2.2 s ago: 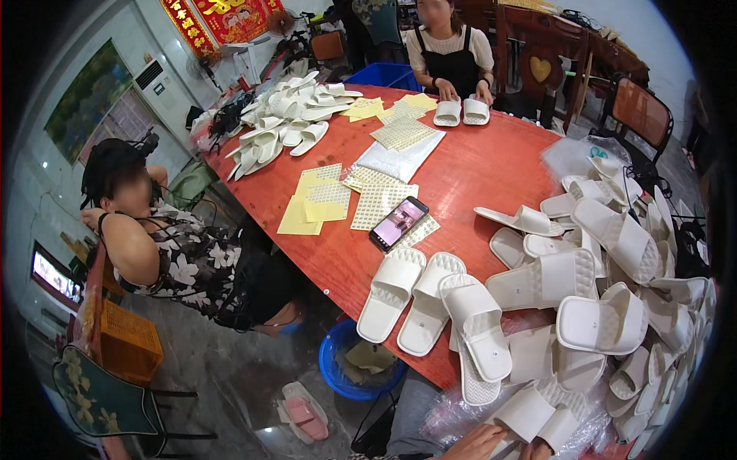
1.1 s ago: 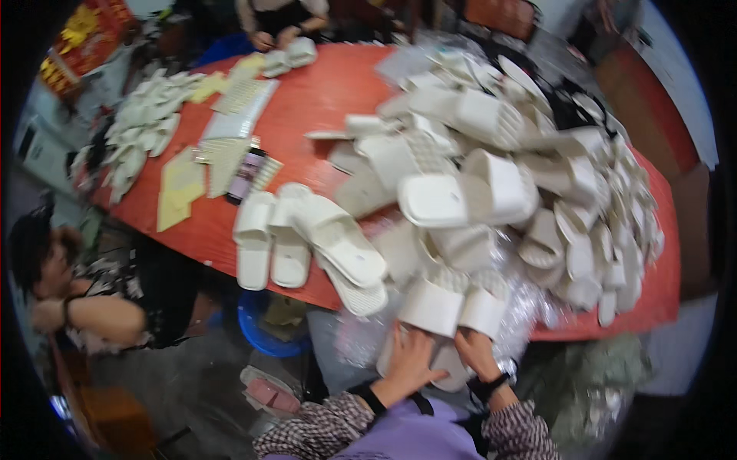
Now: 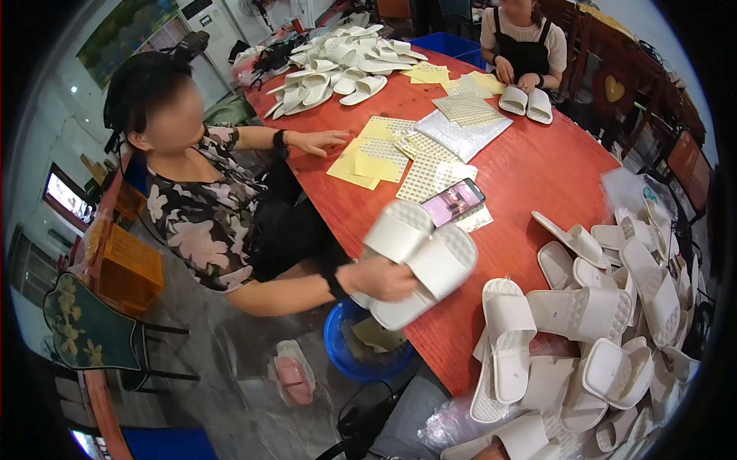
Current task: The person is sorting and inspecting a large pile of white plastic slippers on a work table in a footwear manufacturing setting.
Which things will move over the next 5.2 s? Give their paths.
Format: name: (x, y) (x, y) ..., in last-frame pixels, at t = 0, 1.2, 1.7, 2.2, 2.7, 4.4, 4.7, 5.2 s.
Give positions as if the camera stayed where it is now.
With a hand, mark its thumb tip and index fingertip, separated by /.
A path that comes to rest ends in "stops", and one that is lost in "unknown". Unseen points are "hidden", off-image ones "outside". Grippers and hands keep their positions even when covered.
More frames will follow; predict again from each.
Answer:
left hand: (497, 443)/(503, 418) (508, 456)/(529, 432) (514, 456)/(537, 431) (519, 454)/(536, 436) outside/(521, 451) (554, 443)/(555, 440) (550, 443)/(553, 440) (540, 437)/(542, 433)
right hand: outside outside/(566, 457) (555, 427)/(551, 425) (562, 445)/(558, 446) (562, 434)/(558, 430) (566, 456)/(569, 451) (562, 455)/(562, 451) (554, 443)/(551, 437)

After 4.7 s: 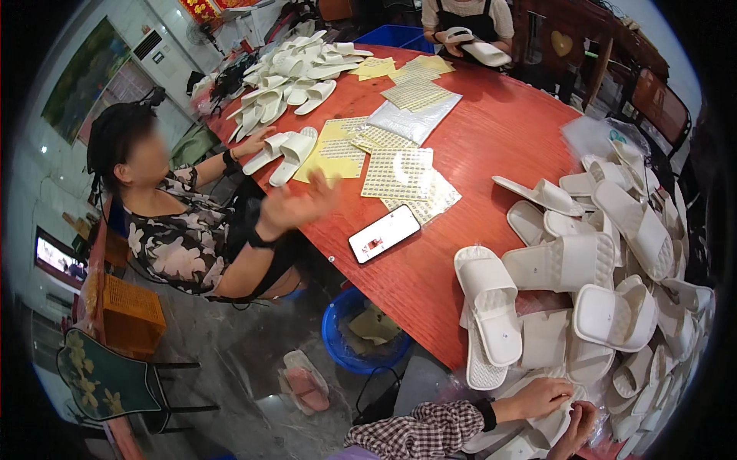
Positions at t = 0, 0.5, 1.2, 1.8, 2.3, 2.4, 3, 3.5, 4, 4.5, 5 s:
left hand: (566, 399)/(568, 395) (552, 395)/(554, 391) (550, 395)/(553, 392) (550, 390)/(548, 388) (573, 382)/(563, 379) (575, 384)/(566, 382) (491, 436)/(507, 426) (467, 448)/(488, 438) (465, 459)/(480, 449) (425, 459)/(431, 453) outside
right hand: (581, 409)/(580, 404) (570, 398)/(564, 392) (565, 398)/(560, 392) (557, 393)/(555, 393) (570, 383)/(568, 376) (574, 389)/(570, 379) (580, 453)/(588, 442) outside outside outside outside

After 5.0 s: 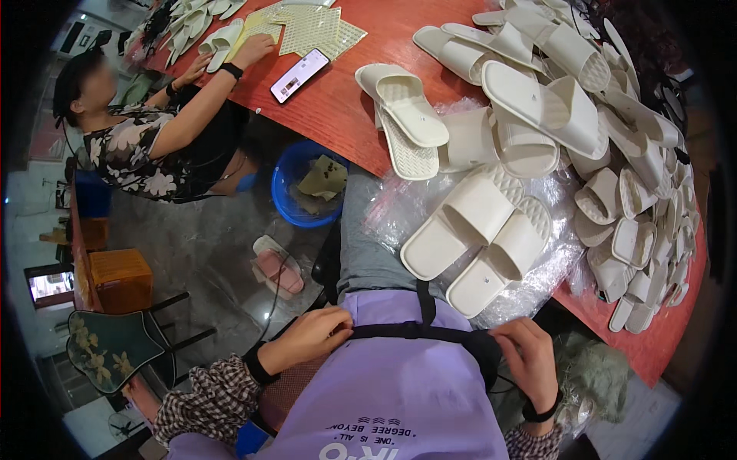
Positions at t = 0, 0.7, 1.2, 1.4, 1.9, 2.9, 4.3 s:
left hand: (350, 336)/(347, 328) (369, 335)/(372, 317) (391, 324)/(396, 308) (397, 312)/(409, 300) (384, 305)/(393, 292) (365, 324)/(368, 319) (404, 323)/(408, 305)
right hand: (500, 342)/(499, 336) (430, 332)/(423, 312) (423, 327)/(429, 311) (420, 323)/(428, 304) (404, 318)/(410, 297) (429, 320)/(432, 317) (485, 332)/(492, 329)

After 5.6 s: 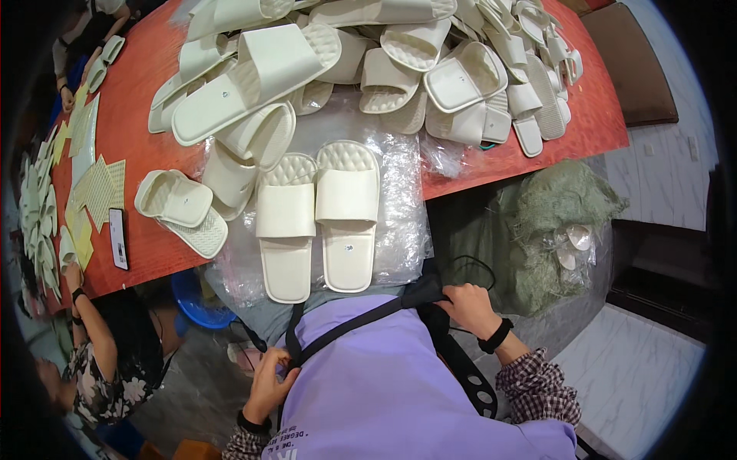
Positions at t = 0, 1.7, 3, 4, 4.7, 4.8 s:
left hand: (299, 373)/(288, 361) (296, 370)/(282, 361) (287, 315)/(289, 293) (331, 264)/(306, 239) (302, 267)/(267, 233) (311, 275)/(283, 240)
right hand: (437, 304)/(449, 301) (455, 285)/(460, 274) unknown

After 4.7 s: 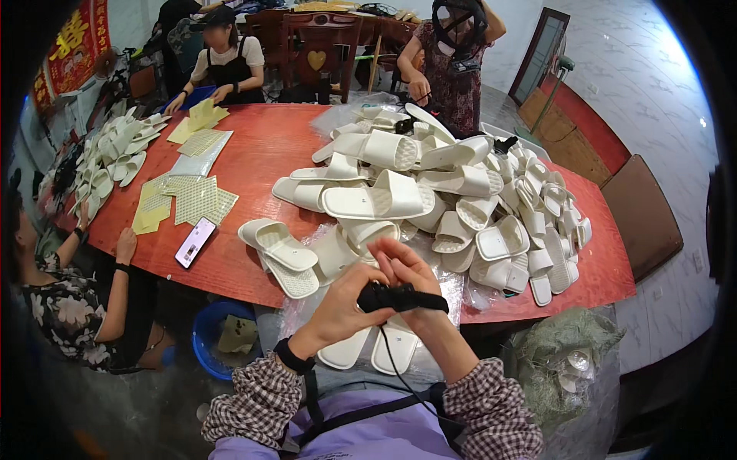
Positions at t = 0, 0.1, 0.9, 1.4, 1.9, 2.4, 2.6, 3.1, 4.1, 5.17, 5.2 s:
left hand: (389, 311)/(382, 278) (389, 323)/(385, 290) (372, 310)/(373, 268) (442, 273)/(469, 255) (333, 0)/outside (445, 135)/(454, 108) (427, 211)/(438, 178) (435, 269)/(436, 223) (431, 337)/(435, 304) (451, 365)/(443, 331) (452, 368)/(444, 333)
right hand: (395, 259)/(390, 236) (382, 284)/(377, 252) (439, 267)/(428, 232) (468, 246)/(433, 217) (511, 289)/(503, 284) (532, 253)/(528, 234) (472, 247)/(458, 225) (428, 284)/(417, 275) (431, 289)/(444, 228) (440, 243)/(432, 237) (438, 247)/(431, 241)

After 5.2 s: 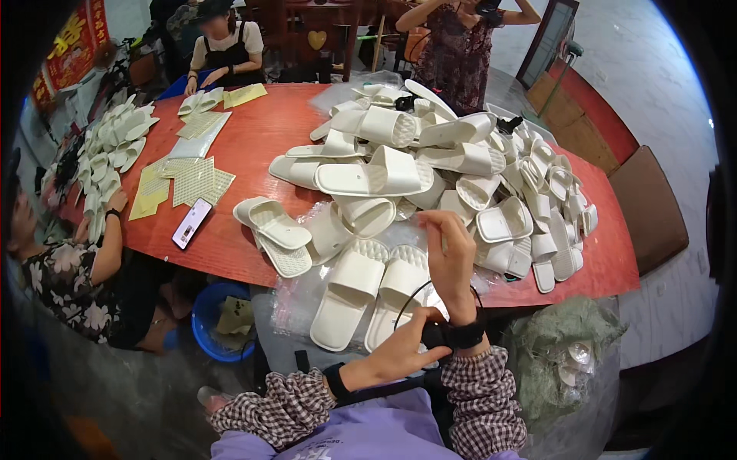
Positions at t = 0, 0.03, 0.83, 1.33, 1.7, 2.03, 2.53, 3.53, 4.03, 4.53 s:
left hand: (447, 352)/(440, 314) (448, 354)/(441, 317) (372, 330)/(378, 303) (389, 331)/(380, 296) (387, 336)/(382, 308) (365, 337)/(372, 314) (285, 244)/(262, 225) (300, 229)/(283, 206) (329, 296)/(328, 272) (367, 338)/(389, 314)
right hand: (436, 220)/(428, 213) (435, 224)/(427, 217) (458, 301)/(453, 287) (412, 294)/(397, 269) (409, 302)/(397, 272) (410, 312)/(410, 282) (341, 223)/(321, 203) (487, 243)/(484, 227) (498, 295)/(500, 289) (489, 293)/(488, 292)

